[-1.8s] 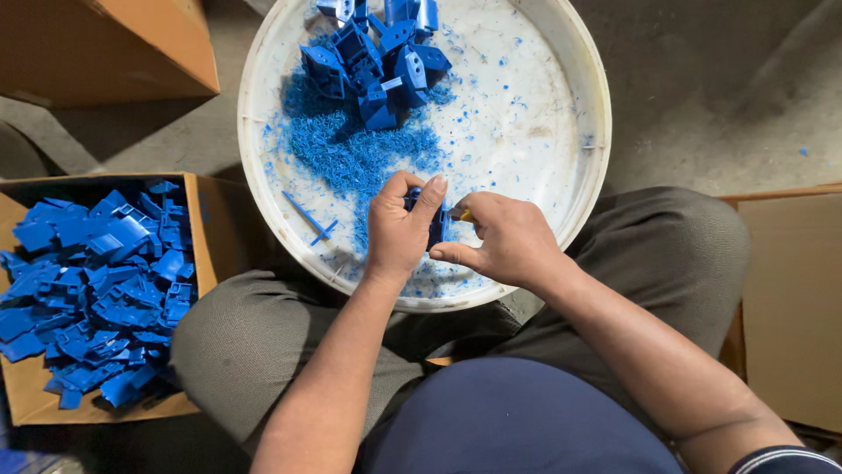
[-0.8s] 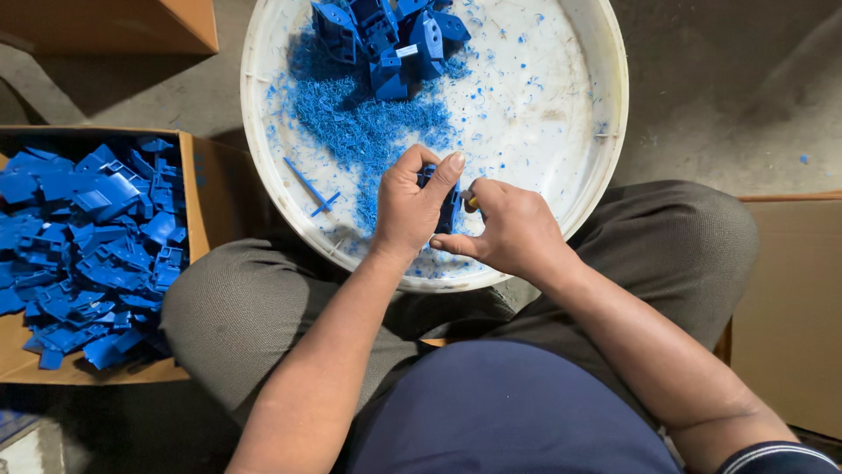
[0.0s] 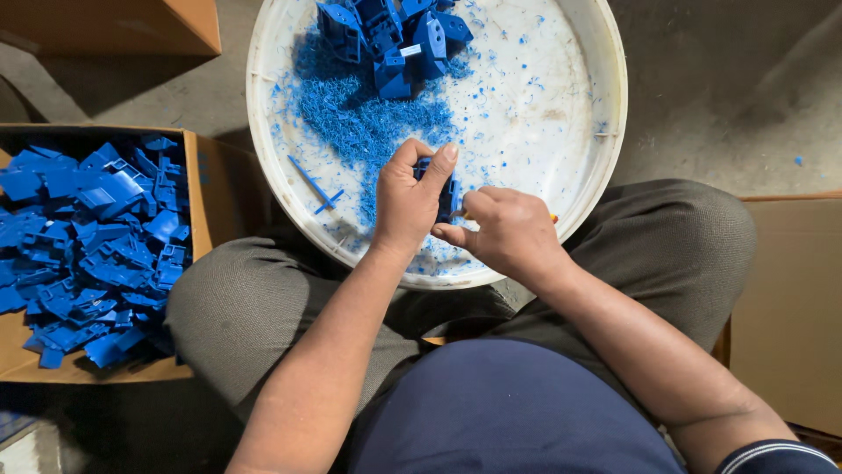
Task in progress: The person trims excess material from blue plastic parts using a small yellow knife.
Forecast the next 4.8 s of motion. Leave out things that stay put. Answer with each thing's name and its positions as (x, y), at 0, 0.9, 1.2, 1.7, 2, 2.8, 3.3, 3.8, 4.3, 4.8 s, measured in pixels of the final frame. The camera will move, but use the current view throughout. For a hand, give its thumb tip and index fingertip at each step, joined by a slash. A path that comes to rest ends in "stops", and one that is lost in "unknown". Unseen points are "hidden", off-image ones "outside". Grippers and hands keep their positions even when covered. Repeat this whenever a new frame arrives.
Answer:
small yellow utility knife: (467, 213) (470, 206) (472, 214) (477, 197) (477, 203) (486, 192) (480, 192) (472, 215) (474, 190) (473, 199)
left hand: (455, 149)/(441, 174) (449, 149)/(439, 177) (442, 146)/(438, 174) (407, 140)/(418, 161) (407, 145)/(421, 163) (443, 144)/(437, 164) (445, 147)/(433, 165) (450, 144)/(434, 158) (448, 154)/(443, 164) (441, 152)/(436, 163)
right hand: (436, 233)/(474, 218) (438, 233)/(476, 212) (435, 234)/(479, 218) (446, 210)/(480, 211) (448, 210)/(482, 219) (448, 223)/(478, 193) (445, 220)/(474, 191) (441, 233)/(481, 224) (479, 173)/(484, 174) (466, 206)/(476, 207)

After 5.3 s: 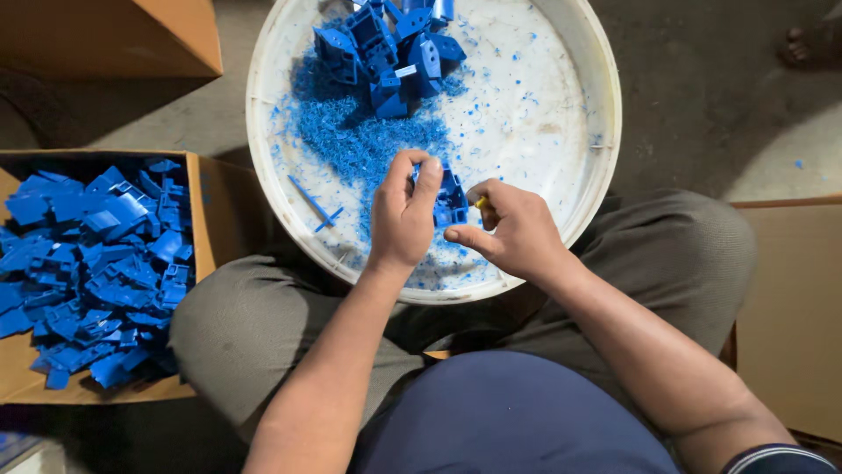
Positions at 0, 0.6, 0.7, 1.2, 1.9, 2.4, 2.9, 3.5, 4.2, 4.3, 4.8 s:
blue plastic housing part: (447, 200) (450, 201) (451, 201) (449, 197) (454, 197) (436, 189) (418, 201) (422, 209) (423, 215) (424, 210) (412, 223)
small yellow utility knife: (480, 201) (473, 210) (474, 212) (471, 224) (485, 196) (472, 195) (448, 221) (442, 222) (439, 229) (434, 239) (435, 232)
left hand: (435, 160)/(434, 163) (427, 149)/(431, 179) (429, 149)/(430, 181) (425, 151)/(428, 172) (456, 178)/(447, 166) (411, 160)/(424, 178) (398, 174)/(397, 182) (404, 181)/(402, 190) (405, 183)/(403, 193) (404, 181)/(404, 188) (394, 196)/(393, 204)
right hand: (448, 239)/(474, 204) (446, 230)/(476, 215) (445, 231)/(471, 214) (444, 232)/(485, 236) (461, 211)/(484, 215) (465, 211)/(472, 189) (463, 232)/(444, 221) (451, 234)/(447, 224) (453, 245)/(444, 229) (447, 258)/(439, 244) (446, 248)/(439, 241)

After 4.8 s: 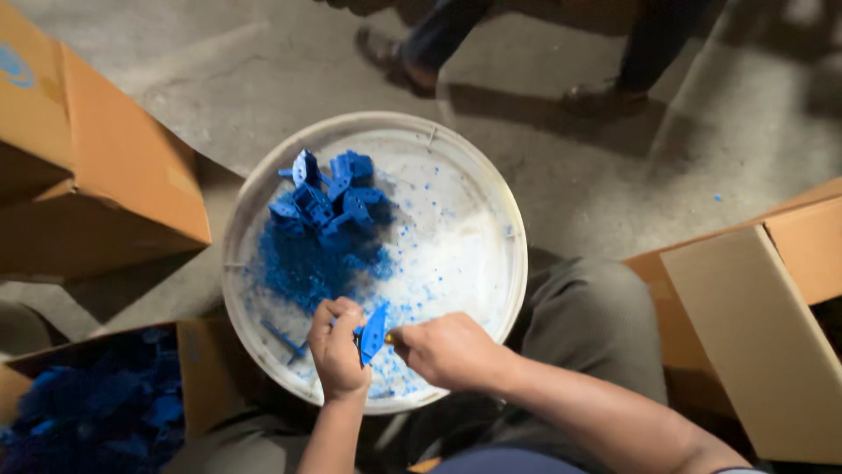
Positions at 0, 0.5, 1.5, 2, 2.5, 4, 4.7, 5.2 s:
blue plastic housing part: (372, 334) (364, 313) (375, 312) (377, 317) (380, 315) (389, 315) (377, 320) (383, 325)
small yellow utility knife: (389, 338) (395, 331) (406, 309) (396, 334) (401, 318) (421, 290) (408, 324) (405, 329)
left hand: (352, 315)/(352, 322) (341, 296)/(345, 301) (360, 292)/(357, 298) (361, 301)/(360, 305) (363, 299)/(362, 306) (363, 288)/(377, 291) (408, 346)/(389, 306) (409, 352)/(398, 311)
right hand: (401, 351)/(397, 345) (406, 341)/(417, 337) (414, 320)/(409, 315) (404, 343)/(399, 335) (409, 329)/(421, 324) (409, 303)/(422, 317) (416, 329)/(413, 318) (412, 337)/(415, 322)

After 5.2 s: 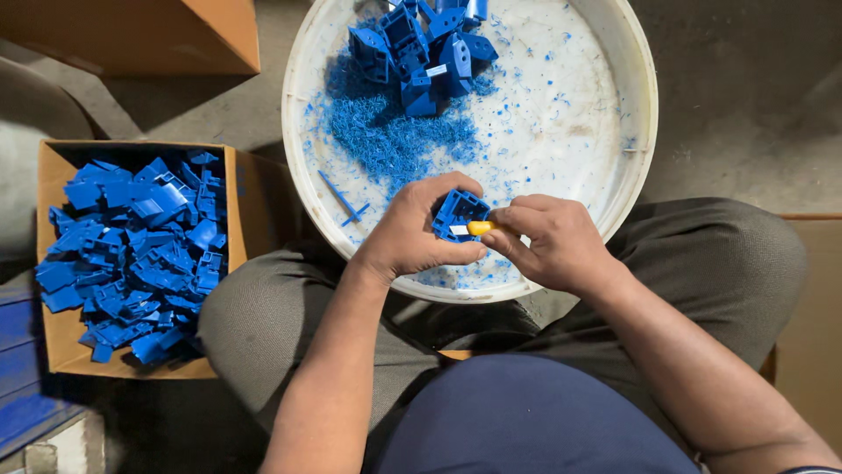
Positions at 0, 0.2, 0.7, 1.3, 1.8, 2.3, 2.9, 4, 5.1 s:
small yellow utility knife: (479, 228) (478, 229) (479, 221) (482, 217) (483, 212) (496, 214) (489, 217) (494, 212) (486, 208)
left hand: (483, 253)/(482, 205) (488, 256)/(479, 206) (500, 241)/(476, 203) (513, 232)/(476, 203) (515, 229)/(474, 193) (497, 242)/(470, 190) (499, 240)/(477, 199) (483, 218)/(471, 180) (501, 229)/(474, 194)
right hand: (486, 238)/(493, 223) (487, 238)/(493, 226) (496, 238)/(492, 217) (498, 236)/(490, 212) (495, 228)/(485, 212) (501, 225)/(497, 209) (496, 230)/(493, 210) (500, 215)/(502, 212) (498, 224)/(490, 194)

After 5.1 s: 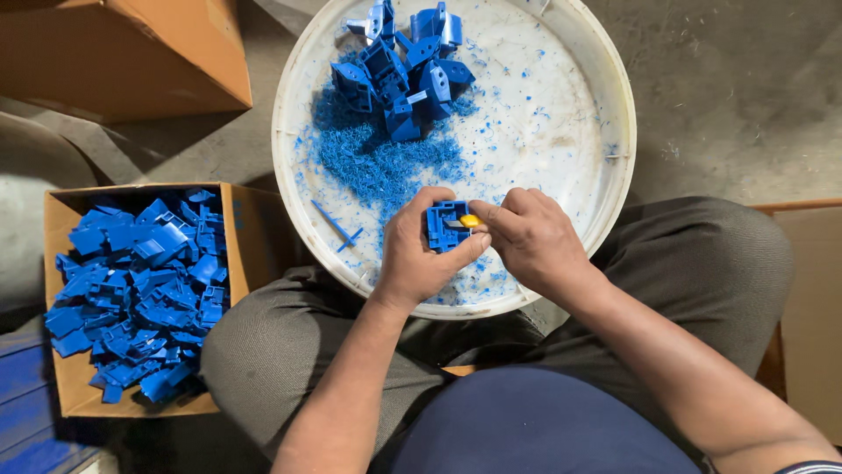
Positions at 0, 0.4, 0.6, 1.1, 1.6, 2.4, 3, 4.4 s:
left hand: (484, 239)/(455, 207) (492, 230)/(454, 200) (497, 235)/(455, 197) (498, 238)/(457, 199) (495, 235)/(457, 202) (489, 243)/(453, 201) (489, 242)/(454, 205) (474, 255)/(464, 213)
right hand: (482, 234)/(471, 206) (485, 220)/(476, 226) (486, 219)/(484, 234) (484, 221)/(483, 226) (479, 233)/(482, 231) (486, 233)/(477, 210) (484, 233)/(473, 208) (478, 242)/(481, 241)

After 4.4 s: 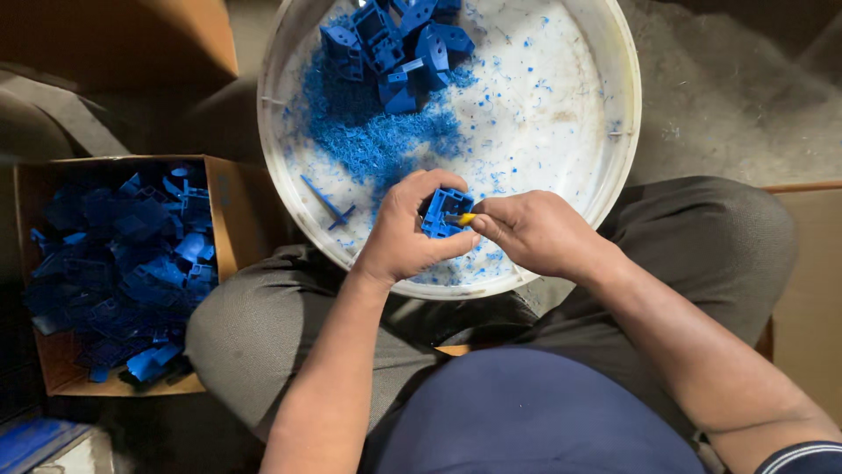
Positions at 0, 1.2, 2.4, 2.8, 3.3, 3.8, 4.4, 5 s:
left hand: (472, 238)/(462, 194) (471, 247)/(461, 196) (473, 247)/(459, 196) (473, 248)/(462, 196) (471, 249)/(462, 196) (471, 247)/(460, 193) (490, 234)/(461, 186) (493, 238)/(460, 186)

